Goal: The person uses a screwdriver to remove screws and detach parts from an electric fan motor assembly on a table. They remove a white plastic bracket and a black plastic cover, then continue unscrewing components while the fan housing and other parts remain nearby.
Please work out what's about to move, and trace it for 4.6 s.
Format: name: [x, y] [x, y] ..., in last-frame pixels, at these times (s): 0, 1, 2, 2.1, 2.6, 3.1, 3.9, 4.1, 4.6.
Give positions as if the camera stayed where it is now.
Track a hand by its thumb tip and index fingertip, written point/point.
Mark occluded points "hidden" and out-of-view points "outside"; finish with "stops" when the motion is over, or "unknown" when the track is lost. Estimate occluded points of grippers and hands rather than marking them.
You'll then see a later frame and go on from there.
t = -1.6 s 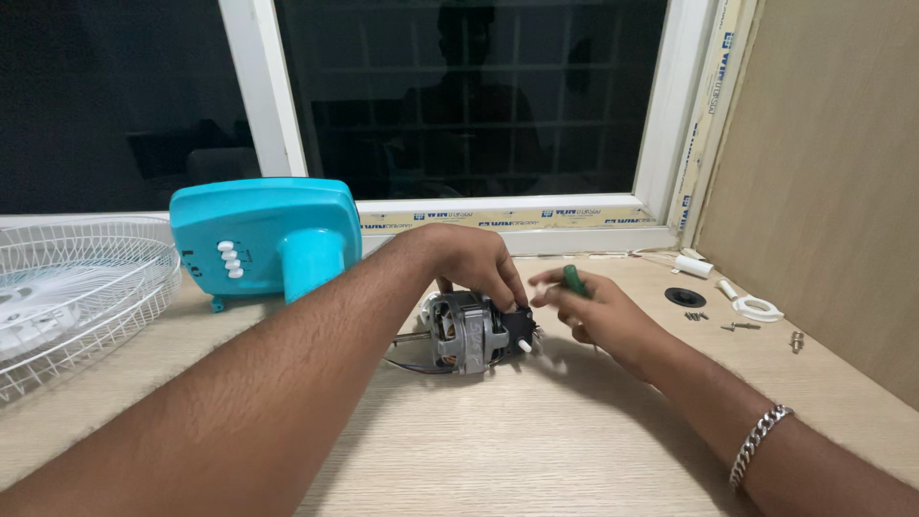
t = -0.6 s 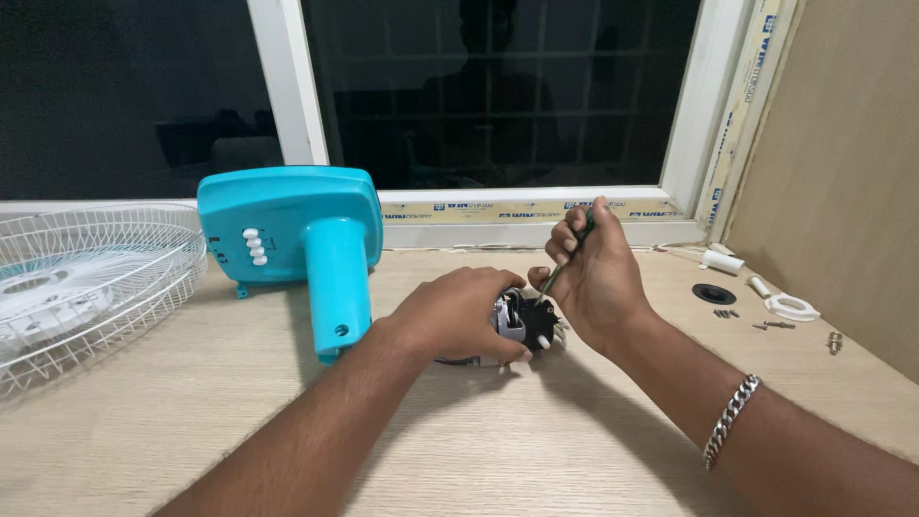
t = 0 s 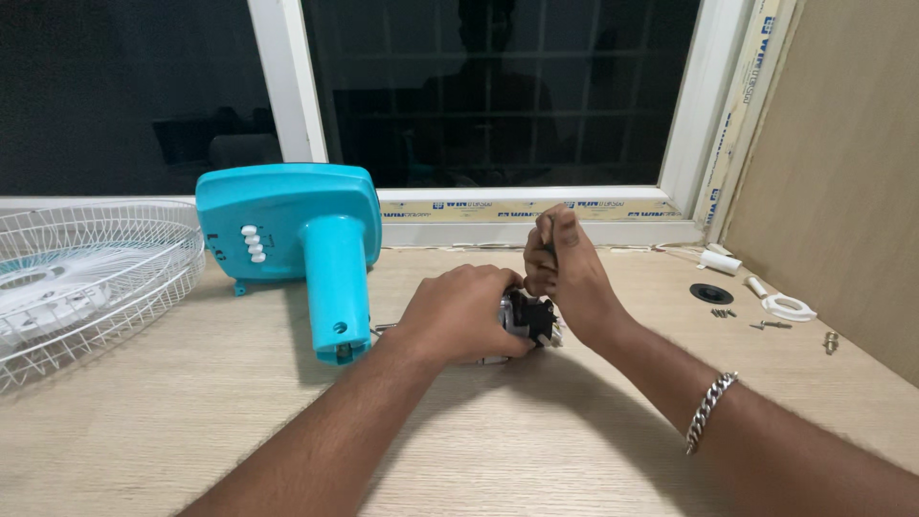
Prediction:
green-handled screwdriver: [550, 254] [564, 260] [606, 262] [608, 273] [606, 280] [602, 284] [580, 285] stops
electric fan motor: [505, 319] [502, 325] [502, 331] [501, 334] [495, 333] [490, 329] stops
black plastic gearbox cover: [537, 317] [536, 321] [536, 315] [538, 317] [534, 318] [525, 306] [521, 297] stops
white plastic pin shaft: [544, 340] hidden [543, 330] [543, 332] [539, 333] [532, 320] [529, 307] stops
left hand: [520, 355]/[509, 306] [547, 356]/[521, 311] [536, 314]/[529, 299] [536, 310]/[537, 297] [528, 317]/[531, 299] [519, 297]/[528, 286] [512, 286]/[519, 276] stops
right hand: [576, 209]/[548, 243] [582, 214]/[568, 238] [588, 260]/[608, 263] [592, 265]/[608, 271] [587, 281]/[578, 265] [587, 286]/[571, 283] [560, 295]/[568, 282] stops

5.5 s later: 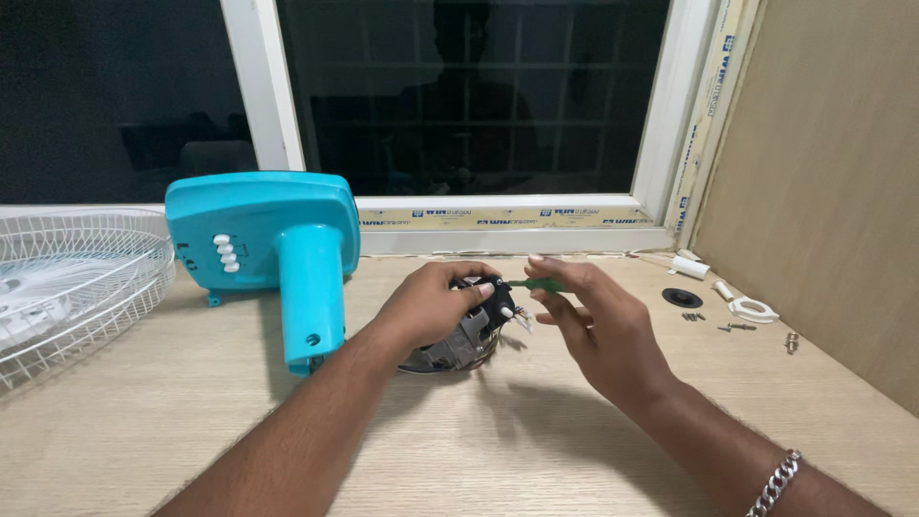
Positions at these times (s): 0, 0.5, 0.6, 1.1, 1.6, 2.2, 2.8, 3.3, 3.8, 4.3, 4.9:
green-handled screwdriver: [546, 284] [550, 290] [549, 290] [597, 262] [575, 293] [571, 297] [560, 291] [559, 295] [553, 299] [556, 296] [603, 304]
black plastic gearbox cover: [497, 303] [499, 302] [498, 302] [498, 303] [501, 307] [502, 311] [501, 310] [502, 310] [502, 314] [501, 310] [517, 325]
white plastic pin shaft: [507, 312] [507, 312] [508, 312] [508, 313] [512, 316] hidden hidden hidden hidden [512, 320] [519, 343]
left hand: [488, 292]/[496, 283] [488, 291]/[495, 281] [486, 289]/[494, 280] [488, 295]/[497, 281] [500, 298]/[503, 284] [500, 306]/[504, 295] [503, 306]/[505, 298] [498, 305]/[503, 291] [498, 307]/[502, 292] [495, 300]/[498, 286] [510, 321]/[511, 308]
right hand: [543, 304]/[535, 267] [545, 309]/[539, 283] [534, 317]/[543, 291] [609, 248]/[591, 233] [525, 298]/[557, 309] [523, 298]/[551, 309] [520, 309]/[523, 307] [521, 315]/[534, 303] [522, 312]/[525, 305] [521, 312]/[531, 311] [563, 291]/[577, 296]

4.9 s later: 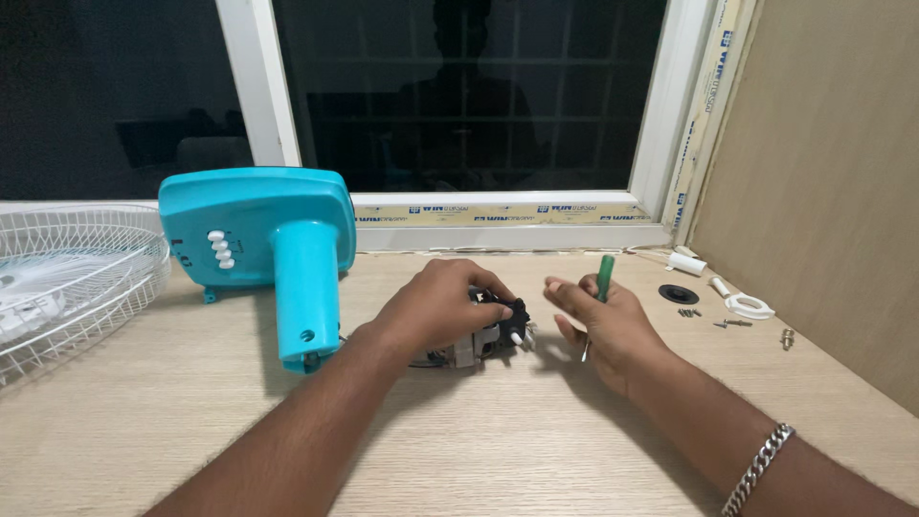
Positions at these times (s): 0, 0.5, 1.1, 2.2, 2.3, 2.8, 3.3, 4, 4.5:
green-handled screwdriver: [599, 299] [581, 309] [571, 310] [575, 313] [575, 327] [618, 319] [756, 293] [762, 304] [748, 311]
black plastic gearbox cover: [513, 320] [508, 311] [506, 309] [550, 295] [562, 277] [574, 286] [693, 292] [729, 325] [744, 332]
left hand: [506, 317]/[507, 304] [513, 335]/[494, 312] [512, 322]/[506, 309] [541, 282]/[534, 278] [546, 267]/[536, 263] [541, 288]/[542, 282] [605, 315]/[606, 289] [615, 346]/[616, 328] [619, 360]/[620, 348]
right hand: [559, 286]/[573, 292] [545, 300]/[552, 316] [538, 317]/[526, 313] [554, 305]/[547, 321] [559, 302]/[549, 319] [593, 263]/[584, 306] [731, 292]/[719, 310] [746, 319]/[755, 325] [737, 326]/[755, 324]

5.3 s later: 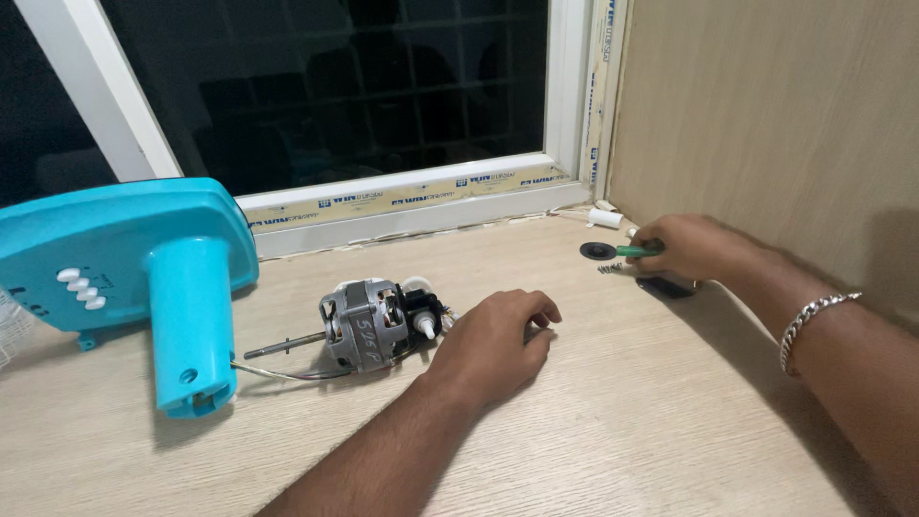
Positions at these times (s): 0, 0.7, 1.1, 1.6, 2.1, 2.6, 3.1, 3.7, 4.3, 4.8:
green-handled screwdriver: [639, 253] [628, 210] [505, 234] [453, 307] [449, 317] [433, 324] [467, 282] [471, 284] [467, 282] [465, 303]
electric fan motor: [373, 325] [373, 325] [373, 325] [361, 344] [362, 328] [365, 329] [357, 324] [323, 339] stops
white plastic pin shaft: [428, 329] [428, 329] [428, 329] [412, 356] [416, 320] [410, 324] [414, 294] [407, 290] [350, 297] [293, 288]
small white plastic gear: [425, 320] [425, 320] [425, 320] [415, 344] [410, 333] [406, 323] [402, 313] stops
left hand: [547, 341]/[548, 328] [517, 312]/[522, 294] [429, 314]/[422, 276] [394, 394]/[387, 309] [401, 369]/[395, 283] [403, 374]/[392, 285] [403, 362]/[380, 282] [384, 284]/[370, 238] [333, 271]/[328, 272] [257, 245]/[302, 248]
right hand: [635, 269]/[638, 253] [610, 225]/[613, 225] [484, 252]/[489, 257] [425, 358]/[433, 312] [420, 338]/[449, 330] [426, 345]/[435, 325] [435, 303]/[441, 303] [428, 298]/[428, 307] [448, 291]/[443, 293] [448, 309]/[453, 311]

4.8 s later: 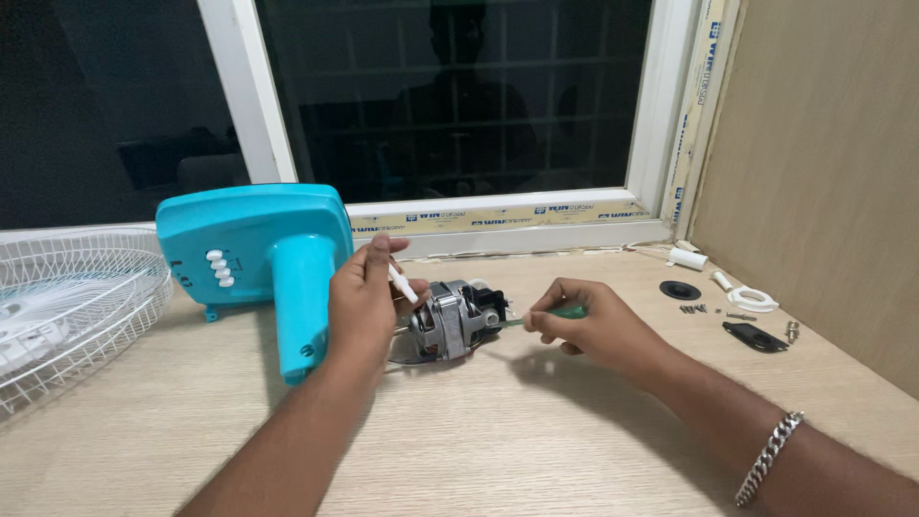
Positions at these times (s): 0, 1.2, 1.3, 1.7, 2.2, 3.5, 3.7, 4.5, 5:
green-handled screwdriver: [549, 316] [525, 303] [539, 278] [569, 231] [530, 254] [532, 269] [541, 270] [564, 281] [574, 280]
electric fan motor: [449, 322] [457, 310] [449, 300] [432, 289] [443, 294] [446, 292] [447, 293] [448, 310] [462, 315]
small white plastic gear: [490, 319] [490, 315] [488, 302] [475, 273] [489, 279] [489, 275] [490, 279] [547, 270] [563, 270]
left hand: [378, 242]/[409, 250] [481, 341]/[447, 283] [475, 323]/[437, 274] [455, 282]/[427, 269] [465, 291]/[434, 278] [476, 293]/[424, 268] [482, 298]/[429, 267] [476, 346]/[441, 284] [480, 313]/[428, 257]
right hand: [533, 320]/[535, 323] [525, 304]/[527, 297] [538, 283]/[543, 274] [571, 231]/[569, 226] [518, 267]/[524, 253] [515, 271]/[519, 269] [538, 260]/[539, 261] [590, 273]/[563, 283] [600, 276]/[576, 284]

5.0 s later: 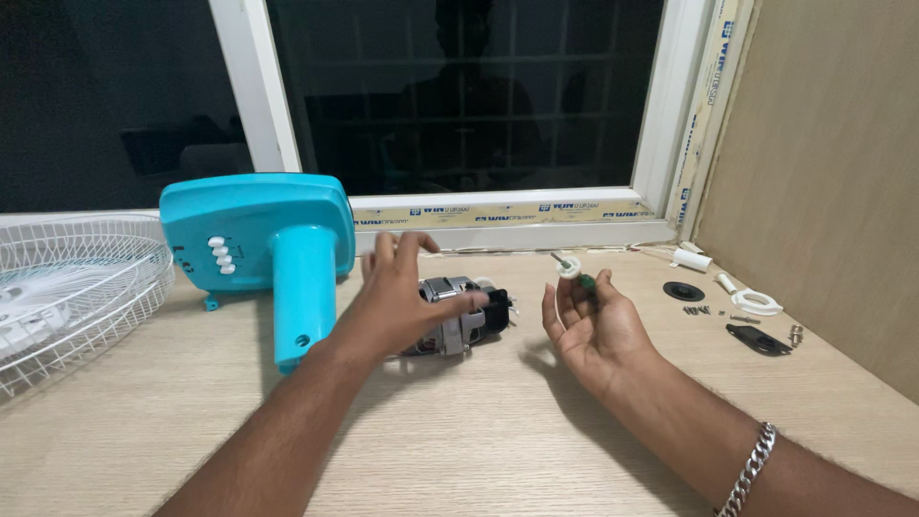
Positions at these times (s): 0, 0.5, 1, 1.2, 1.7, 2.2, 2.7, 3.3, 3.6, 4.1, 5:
green-handled screwdriver: [580, 277] [568, 265] [608, 285] [565, 296] [593, 310] [584, 308] [688, 278] [767, 292] [766, 272] [766, 288] [577, 278]
electric fan motor: [451, 316] [451, 316] [451, 316] [451, 316] [451, 316] [451, 316] [451, 316] [451, 316] [451, 316] [451, 316] [476, 312]
white plastic pin shaft: hidden hidden hidden hidden [495, 293] [546, 301] [649, 274] [760, 306] [761, 317] stops
small white plastic gear: [569, 267] [540, 267] [531, 266] hidden hidden hidden hidden hidden hidden hidden hidden
left hand: [485, 308]/[432, 251] [550, 287]/[545, 256] [538, 290]/[525, 264] [534, 298]/[533, 270] [478, 253]/[487, 230] [547, 256]/[555, 236] [597, 272]/[583, 261] [626, 288]/[627, 279] [617, 294]/[615, 286] [621, 291]/[618, 280] [474, 330]/[460, 286]
right hand: [607, 274]/[582, 282] [590, 241]/[556, 264] [598, 257]/[583, 246] [536, 272]/[520, 301] [572, 278]/[566, 280] [547, 300]/[547, 330] [646, 288]/[660, 293] [767, 313]/[794, 321] [777, 299]/[765, 298] [783, 309]/[765, 298] [548, 284]/[544, 291]

